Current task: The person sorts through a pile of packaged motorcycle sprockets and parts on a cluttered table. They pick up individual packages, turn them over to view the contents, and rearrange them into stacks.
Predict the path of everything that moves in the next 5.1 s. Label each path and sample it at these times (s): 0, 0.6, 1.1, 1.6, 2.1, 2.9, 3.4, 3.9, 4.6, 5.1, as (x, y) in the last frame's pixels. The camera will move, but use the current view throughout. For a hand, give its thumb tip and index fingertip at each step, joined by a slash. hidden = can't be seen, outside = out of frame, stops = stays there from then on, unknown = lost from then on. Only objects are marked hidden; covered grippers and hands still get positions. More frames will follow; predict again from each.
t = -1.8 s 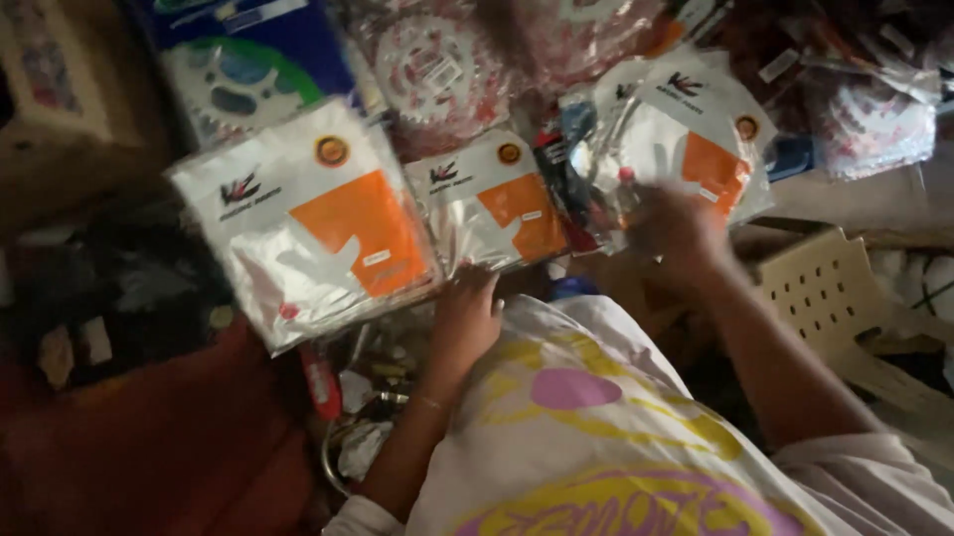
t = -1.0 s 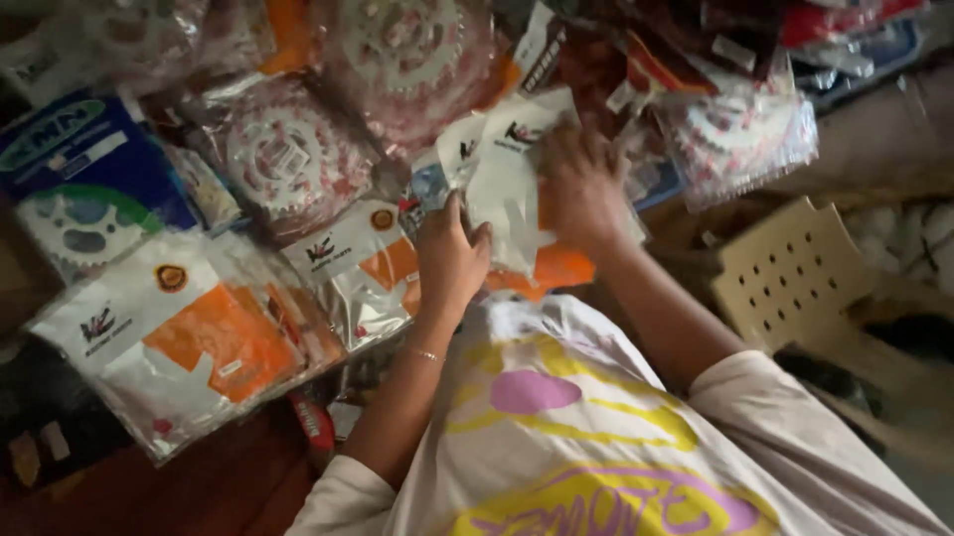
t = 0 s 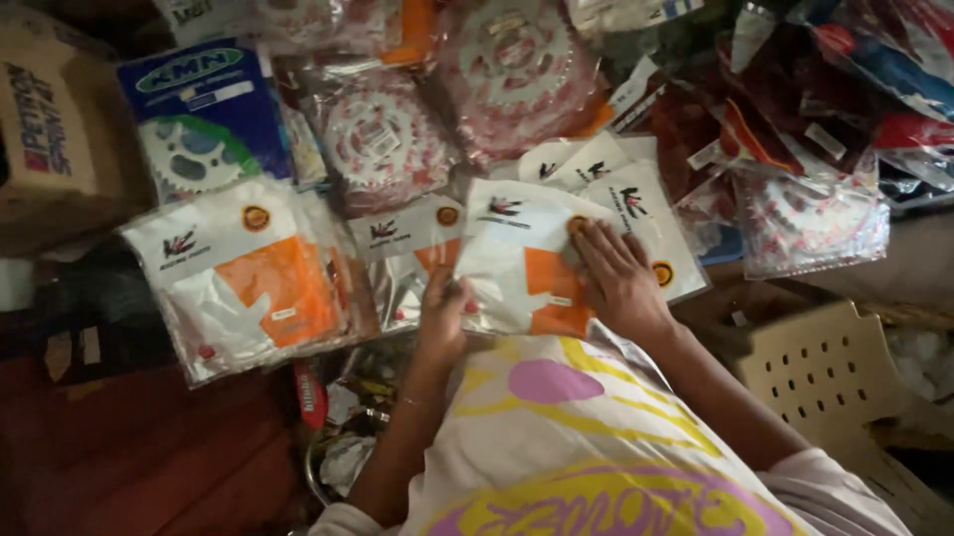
white and orange KC sprocket packet: (529, 261) (397, 269) (415, 263) (415, 236) stops
white and orange KC sprocket packet: (644, 231) (644, 231) (610, 234) (606, 244) (596, 242) (585, 226) (619, 221) (598, 224) (627, 186) (442, 270)
small grey wiping cloth: (584, 246) (513, 269) (612, 217) (591, 253) (639, 252) (700, 215) (766, 178) (617, 135) (733, 209) (522, 286)
left hand: (466, 278)/(463, 275) (443, 305)/(441, 284) (445, 294)/(433, 254) (530, 247)/(536, 218) (583, 225)/(557, 199) (597, 225)/(556, 183) (643, 260)/(649, 248) (620, 273)/(612, 247) (572, 211)/(579, 195) (405, 281)/(407, 286)
right hand: (573, 275)/(569, 232) (503, 293)/(492, 260) (599, 233)/(613, 192) (584, 275)/(585, 222) (637, 272)/(634, 233) (708, 231)/(702, 199) (785, 168)/(785, 137) (612, 159)/(604, 121) (722, 207)/(731, 180) (508, 291)/(513, 287)

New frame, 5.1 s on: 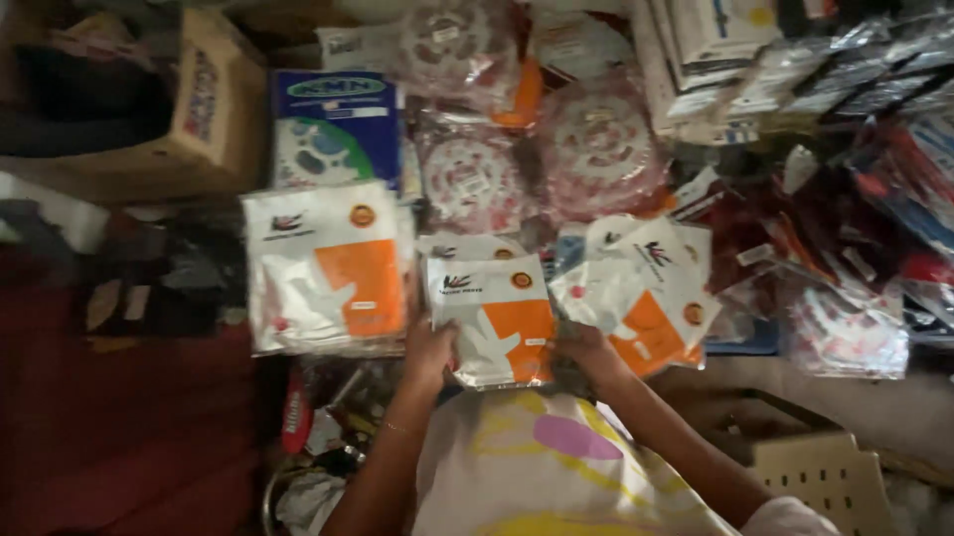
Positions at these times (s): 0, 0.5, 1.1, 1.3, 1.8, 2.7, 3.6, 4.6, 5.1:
white and orange KC sprocket packet: (490, 320) (465, 292) (465, 292) (465, 292) (465, 292) (465, 292) (465, 292) hidden hidden
white and orange KC sprocket packet: (641, 298) (641, 298) (634, 285) (617, 293) (632, 296) (694, 277) (587, 326) (449, 303) (466, 294)
small grey wiping cloth: (566, 350) (514, 356) (631, 282) (672, 255) (683, 324) (823, 346) (642, 316) (606, 330) (584, 340)
left hand: (458, 321)/(456, 328) (492, 366)/(504, 357) (567, 339)/(593, 298) (571, 323)/(587, 297) (626, 292)/(600, 250) (700, 322)/(709, 327) (558, 316)/(564, 318) (448, 378)/(442, 334) (510, 386)/(530, 356)
right hand: (553, 351)/(557, 350) (515, 367)/(519, 334) (598, 336)/(599, 302) (651, 280)/(663, 239) (682, 348)/(670, 318) (837, 329)/(845, 309) (662, 307)/(658, 300) (513, 347)/(520, 335) (572, 354)/(576, 313)

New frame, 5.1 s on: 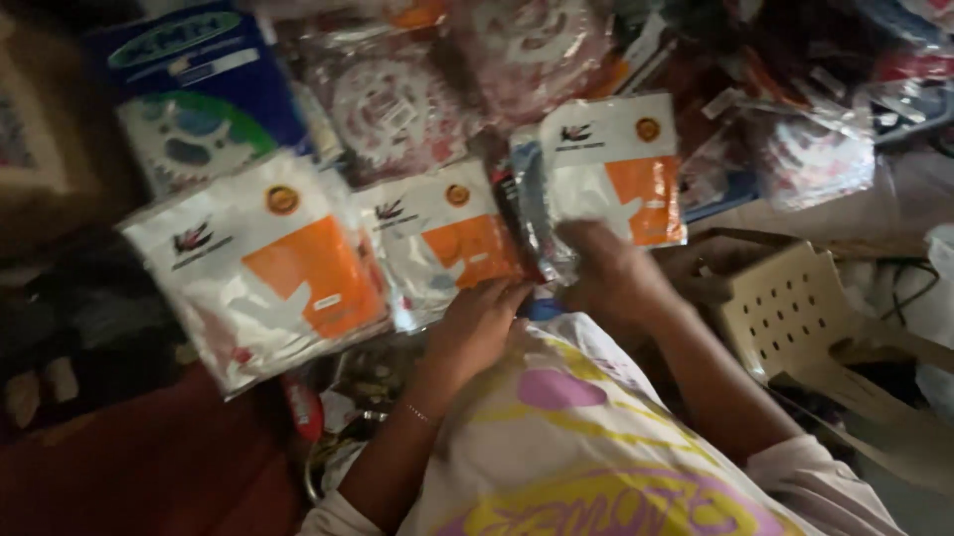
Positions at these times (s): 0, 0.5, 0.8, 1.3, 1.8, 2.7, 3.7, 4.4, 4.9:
white and orange KC sprocket packet: (611, 176) (613, 181) (613, 173) (621, 178) (585, 152) (425, 210) (424, 224) stops
black sprocket in clear bag: (528, 194) (528, 194) (528, 194) (528, 194) (528, 194) (528, 194) (551, 196) (582, 180) (576, 178)
small grey wiping cloth: (578, 253) (591, 222) (633, 147) (638, 138) (567, 133) (470, 150) (577, 127) (587, 150) (569, 143)
left hand: (518, 323)/(528, 286) (560, 235)/(551, 201) (576, 209)/(527, 165) (542, 174)/(527, 177) (566, 195)/(532, 153) (422, 218)/(369, 188) (507, 220)/(487, 201) (511, 188)/(501, 189) (523, 194)/(517, 197)
right hand: (571, 271)/(563, 228) (587, 240)/(576, 204) (614, 176)/(613, 134) (619, 159)/(616, 121) (562, 152)/(560, 128) (482, 175)/(463, 140) (557, 150)/(563, 98) (596, 188)/(571, 148) (591, 173)/(565, 141)

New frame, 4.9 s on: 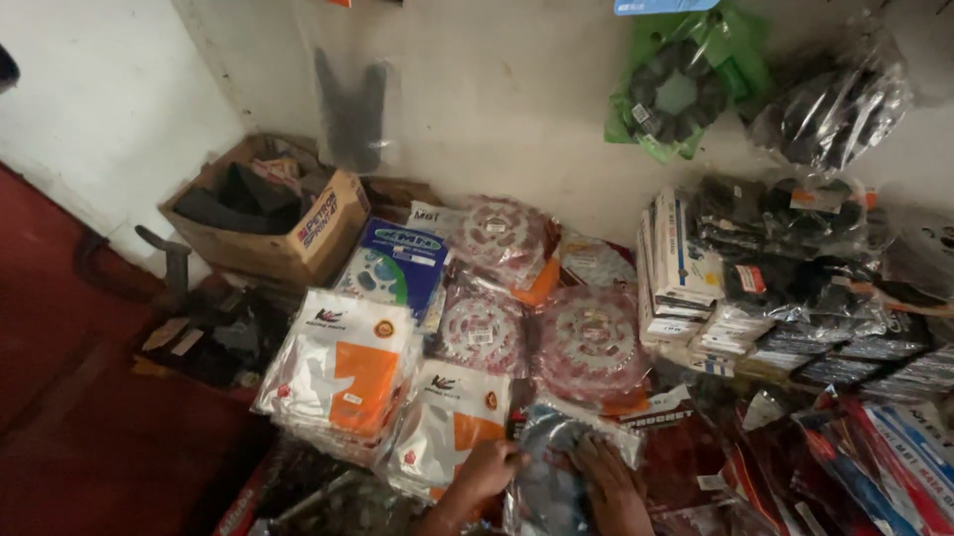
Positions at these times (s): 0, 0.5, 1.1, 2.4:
black sprocket in clear bag: (566, 473) (585, 480) (584, 454) (462, 494)
left hand: (526, 462)/(522, 462) (592, 505)/(590, 510) (471, 449)/(508, 429) (406, 468)/(414, 455)
right hand: (591, 492)/(581, 449) (598, 501)/(592, 452) (633, 479)/(654, 442) (479, 517)/(482, 507)

